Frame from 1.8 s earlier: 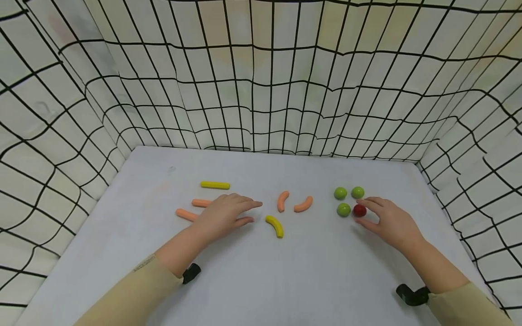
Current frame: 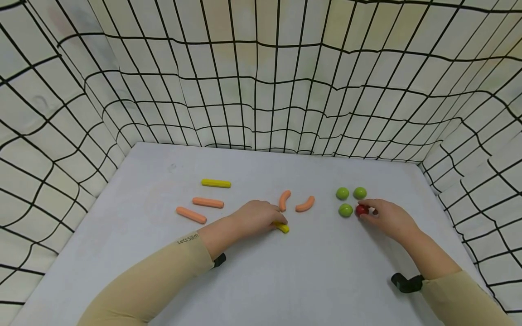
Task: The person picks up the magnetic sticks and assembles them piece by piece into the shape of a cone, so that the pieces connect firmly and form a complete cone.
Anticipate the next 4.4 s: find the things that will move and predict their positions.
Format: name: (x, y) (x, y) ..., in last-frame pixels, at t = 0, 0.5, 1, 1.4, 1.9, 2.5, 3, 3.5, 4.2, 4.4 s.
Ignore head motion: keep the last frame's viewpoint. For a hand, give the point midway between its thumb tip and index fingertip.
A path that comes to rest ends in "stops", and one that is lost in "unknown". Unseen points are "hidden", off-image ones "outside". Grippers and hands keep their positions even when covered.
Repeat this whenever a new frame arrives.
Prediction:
yellow curved magnetic stick: (281, 225) (278, 224) (275, 221) (272, 218) (272, 215) (272, 213) (274, 213) (275, 214) (272, 223) (271, 224)
red magnetic ball: (361, 210) (364, 209) (363, 205) (351, 205) (327, 209) (301, 214) (294, 215) (291, 216) (288, 220) (286, 221)
left hand: (271, 227) (269, 226) (264, 223) (263, 218) (263, 215) (264, 214) (266, 214) (266, 214) (264, 224) (263, 225)
right hand: (349, 211) (351, 211) (350, 208) (339, 208) (315, 211) (289, 216) (282, 217) (279, 217) (276, 223) (274, 223)

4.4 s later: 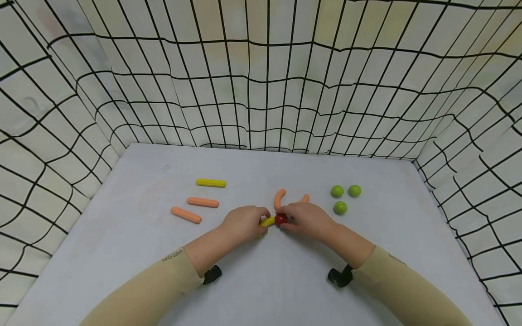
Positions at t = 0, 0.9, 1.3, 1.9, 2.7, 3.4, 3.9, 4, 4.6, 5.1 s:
yellow curved magnetic stick: (266, 223) (263, 227) (260, 239) stops
peach curved magnetic stick: (305, 199) (305, 199) (305, 199) (293, 206) (292, 204) (293, 201) (295, 211) (294, 214) (291, 217) (289, 219)
left hand: (258, 224) (259, 224) (266, 218) (270, 220) stops
right hand: (269, 221) (271, 219) (287, 210) (289, 204) (288, 207) (288, 205) (288, 215) (288, 217) (283, 220) (282, 219)

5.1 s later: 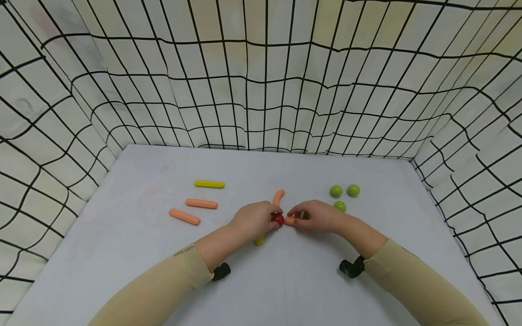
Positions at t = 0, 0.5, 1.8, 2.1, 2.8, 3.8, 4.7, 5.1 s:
yellow curved magnetic stick: (259, 240) (260, 240) (259, 241) (261, 241) (260, 242) (269, 254) stops
red magnetic ball: (278, 219) (278, 219) (278, 219) (278, 220) (274, 220) (272, 231) stops
left hand: (270, 219) (270, 219) (270, 220) (270, 219) (266, 220) (263, 231) (274, 217) (277, 220)
right hand: (281, 219) (280, 219) (280, 219) (280, 219) (275, 218) (270, 220) (284, 218) (284, 219)

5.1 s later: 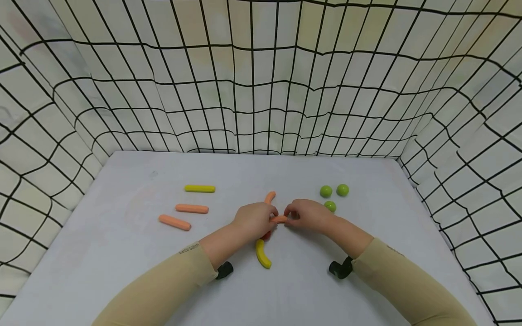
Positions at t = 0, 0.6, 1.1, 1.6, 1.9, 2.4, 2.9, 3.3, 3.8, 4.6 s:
peach curved magnetic stick: (277, 219) (277, 219) (277, 219) (276, 218) (273, 217) (269, 216) stops
green magnetic ball: (329, 206) (329, 206) (329, 206) (329, 206) (329, 206) (329, 208) (328, 208) (327, 209) (315, 211) (286, 215)
right hand: (275, 220) (275, 220) (278, 215) (296, 205) (311, 202) (317, 206) (317, 207) (315, 208) (303, 210) (275, 215)

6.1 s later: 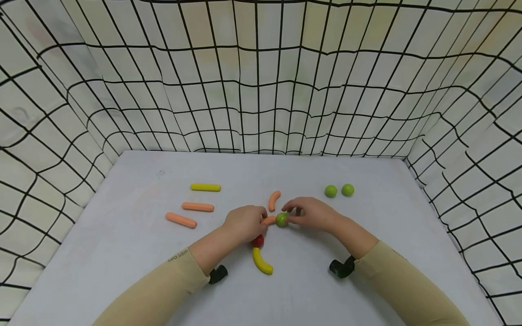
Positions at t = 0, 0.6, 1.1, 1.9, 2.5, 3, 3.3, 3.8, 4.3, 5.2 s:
peach curved magnetic stick: (273, 200) (273, 200) (273, 200) (272, 201) (276, 200) (283, 200) (285, 202) (295, 207) (300, 217) (297, 220)
left hand: (256, 224) (255, 225) (255, 225) (255, 225) (255, 225) (255, 225) (255, 224) (263, 217) (269, 218) (272, 216)
right hand: (275, 215) (278, 205) (270, 195) (262, 198) (265, 201) (272, 201) (274, 202) (285, 207) (289, 219) (287, 221)

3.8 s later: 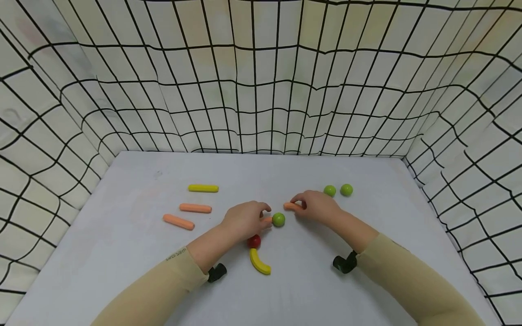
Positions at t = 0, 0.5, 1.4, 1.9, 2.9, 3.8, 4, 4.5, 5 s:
yellow curved magnetic stick: (257, 264) (257, 264) (258, 262) (264, 263) (289, 260) stops
red magnetic ball: (254, 242) (254, 242) (255, 241) (256, 242) (271, 250) stops
peach curved magnetic stick: (267, 220) (267, 220) hidden hidden (261, 237) stops
green magnetic ball: (278, 220) (279, 219) (279, 218) (277, 216) (269, 214) (269, 214) (268, 212) hidden hidden
peach curved magnetic stick: (294, 207) (299, 218) (295, 221) (292, 216) (281, 207) stops
left hand: (261, 218) (267, 219) (270, 217) (267, 215) (260, 216) (262, 215) (264, 212) (269, 207) (270, 208)
right hand: (283, 207) (287, 219) (285, 222) (281, 215) (270, 207) (274, 204) (284, 200) (316, 189) (321, 189)

